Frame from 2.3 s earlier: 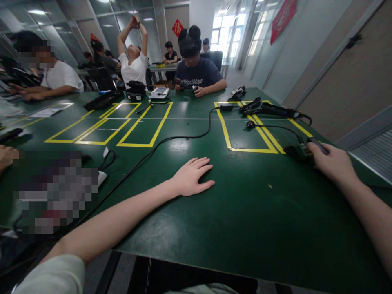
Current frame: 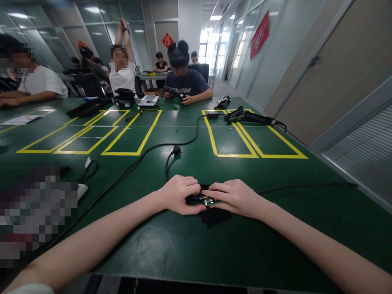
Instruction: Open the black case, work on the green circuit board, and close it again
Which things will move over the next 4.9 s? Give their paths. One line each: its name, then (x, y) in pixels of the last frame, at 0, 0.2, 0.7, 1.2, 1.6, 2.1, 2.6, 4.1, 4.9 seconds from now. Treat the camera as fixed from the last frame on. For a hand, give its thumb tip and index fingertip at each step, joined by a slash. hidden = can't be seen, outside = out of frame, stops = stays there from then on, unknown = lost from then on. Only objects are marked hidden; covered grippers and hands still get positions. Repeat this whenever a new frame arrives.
green circuit board with black power cord: (207, 200) (211, 200) (213, 191) (209, 187) (209, 186) (209, 185) (209, 186) (207, 196) (206, 189)
black case base: (214, 217) (214, 217) (214, 217) (213, 201) (211, 198) (210, 198) (210, 198) (210, 198) (207, 193)
black case lid: (202, 189) (204, 188) (202, 178) (207, 173) stops
left hand: (206, 207)/(194, 200) (206, 206)/(194, 199) (202, 190)/(194, 190) (200, 187)/(203, 180) (201, 189)/(201, 181) (199, 189)/(200, 182) (200, 189)/(200, 180) (193, 192)/(189, 196) (192, 187)/(189, 192)
right hand: (209, 205)/(202, 194) (211, 206)/(205, 193) (216, 201)/(207, 184) (214, 193)/(206, 180) (209, 189)/(206, 182) (212, 191)/(207, 181) (221, 186)/(211, 179) (218, 192)/(214, 192) (218, 182)/(222, 190)

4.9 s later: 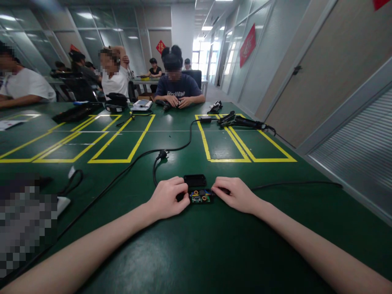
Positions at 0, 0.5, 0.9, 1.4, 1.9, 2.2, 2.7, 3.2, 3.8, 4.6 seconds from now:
black case lid: (195, 180) (196, 180) (199, 182) (199, 182) (199, 182) (200, 183) (199, 184) (200, 187) (206, 195) hidden
left hand: (186, 194)/(182, 200) (184, 192)/(186, 179) (185, 192)/(192, 180) (187, 187)/(193, 179) (187, 188)/(192, 179) (186, 189)/(193, 178) (186, 190)/(192, 180) (183, 191)/(192, 183) (198, 203)/(197, 195) (220, 200)/(201, 196)
right hand: (212, 189)/(215, 196) (212, 189)/(205, 178) (210, 187)/(206, 178) (211, 188)/(207, 177) (210, 189)/(206, 178) (210, 190)/(203, 183) (210, 190)/(202, 184) (213, 189)/(203, 187) (213, 192)/(210, 197) (195, 187)/(195, 184)

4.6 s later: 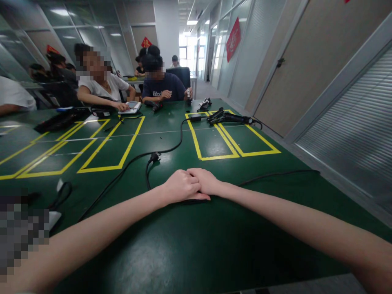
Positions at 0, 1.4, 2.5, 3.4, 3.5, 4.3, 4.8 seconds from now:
black case base: hidden hidden (259, 148) (253, 157) (254, 158) (250, 152) (249, 151)
black case lid: hidden hidden (259, 144) (257, 148) (257, 148) (261, 151) (264, 151)
left hand: (211, 198)/(194, 195) (212, 205)/(199, 200) (187, 190)/(186, 192) stops
right hand: (189, 187)/(188, 184) (189, 191)/(189, 191) (256, 147)/(253, 140) (259, 147)/(260, 143) (260, 147)/(261, 142) (248, 151)/(254, 149) (250, 154)/(254, 149)

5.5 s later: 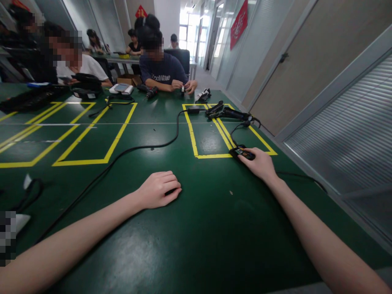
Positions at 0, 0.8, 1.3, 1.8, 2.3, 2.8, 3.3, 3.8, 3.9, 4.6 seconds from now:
green circuit board with black power cord: (242, 152) (195, 204) (194, 196) (194, 197) (192, 189) (191, 187) (192, 187) (191, 187) (191, 186) (194, 198)
black case base: (235, 154) (195, 217) (195, 217) (195, 217) (193, 203) stops
black case lid: (249, 155) (191, 192) (188, 181) (188, 178) (190, 177) stops
left hand: (181, 189)/(179, 191) (185, 212)/(184, 197) (187, 206)/(186, 179) (187, 198)/(184, 177) (184, 191)/(185, 181) (184, 189)/(184, 180) (184, 188)/(185, 176) (184, 191)/(170, 191) (184, 189)/(169, 191) (182, 191)/(169, 199)
right hand: (238, 155)/(239, 152) (196, 210)/(190, 201) (194, 201)/(188, 191) (198, 212)/(187, 185) (195, 194)/(190, 184) (200, 187)/(194, 186) (203, 189)/(195, 181) (204, 185)/(204, 186) (204, 185)/(205, 186) (206, 192)/(208, 199)

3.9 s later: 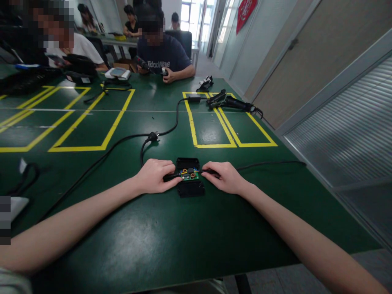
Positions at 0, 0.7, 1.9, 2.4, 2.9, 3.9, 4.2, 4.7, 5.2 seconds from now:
green circuit board with black power cord: (189, 175) (191, 186) (190, 192) (191, 185) stops
left hand: (182, 177)/(167, 179) (180, 179)/(167, 186) (178, 177)/(165, 189) (178, 174)/(166, 184) (177, 172)/(164, 182) (178, 172)/(165, 183) (182, 176)/(170, 185) (186, 195)/(184, 173) (185, 190)/(181, 177)
right hand: (202, 174)/(203, 175) (204, 180)/(205, 187) (201, 186)/(212, 198) (204, 177)/(206, 184) (201, 179)/(204, 186) (202, 179)/(199, 183) (201, 177)/(197, 177) (201, 174)/(202, 178) (202, 179)/(204, 184)

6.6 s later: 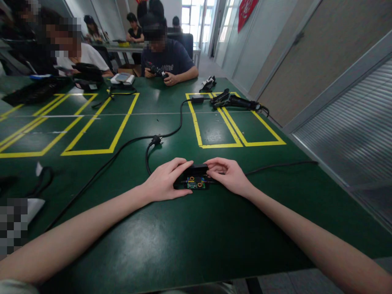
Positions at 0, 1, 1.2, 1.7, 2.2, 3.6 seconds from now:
black case lid: (196, 171) (198, 179) (197, 178) (194, 176) stops
left hand: (190, 191)/(195, 162) (190, 191)/(191, 178) (191, 188)/(194, 174) (191, 186)/(192, 171) (192, 184)/(192, 172) (195, 185)/(187, 181)
right hand: (205, 173)/(202, 166) (205, 192)/(197, 178) (203, 191)/(198, 179) (202, 184)/(197, 176) (196, 186)/(195, 175) (196, 187)/(190, 174)

